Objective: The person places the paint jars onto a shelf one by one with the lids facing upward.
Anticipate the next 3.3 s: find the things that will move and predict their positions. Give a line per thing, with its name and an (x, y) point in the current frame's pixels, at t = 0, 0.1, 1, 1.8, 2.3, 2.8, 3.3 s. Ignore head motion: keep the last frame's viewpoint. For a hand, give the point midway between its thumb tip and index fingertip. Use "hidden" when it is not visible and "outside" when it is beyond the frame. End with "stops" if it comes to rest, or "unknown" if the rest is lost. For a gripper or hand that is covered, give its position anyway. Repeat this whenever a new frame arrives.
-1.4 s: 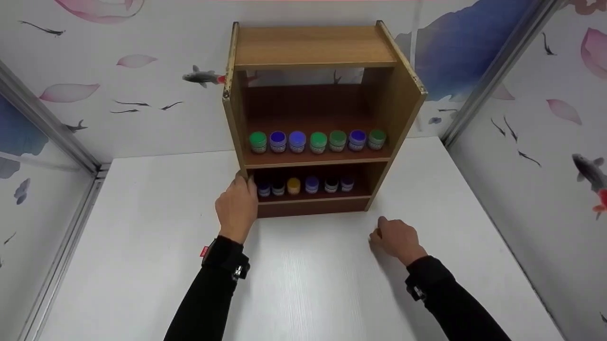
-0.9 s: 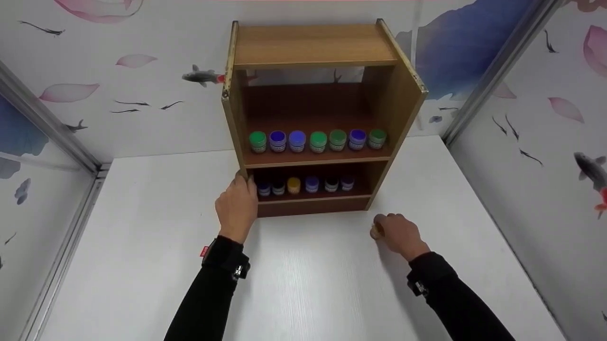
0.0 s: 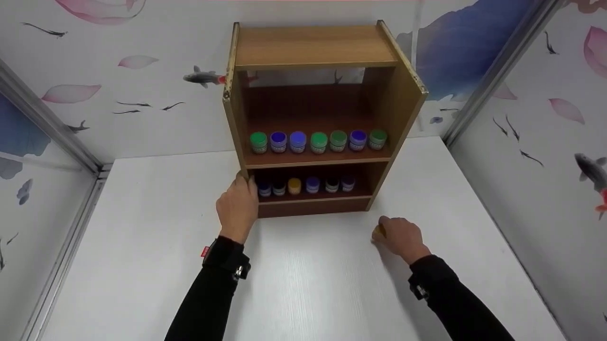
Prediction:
small ochre-yellow paint jar: (378, 232) (379, 233) (377, 232) (370, 206) (365, 190) (362, 186) (360, 185)
right hand: (381, 234) (381, 233) (382, 227) (372, 206) (369, 187) stops

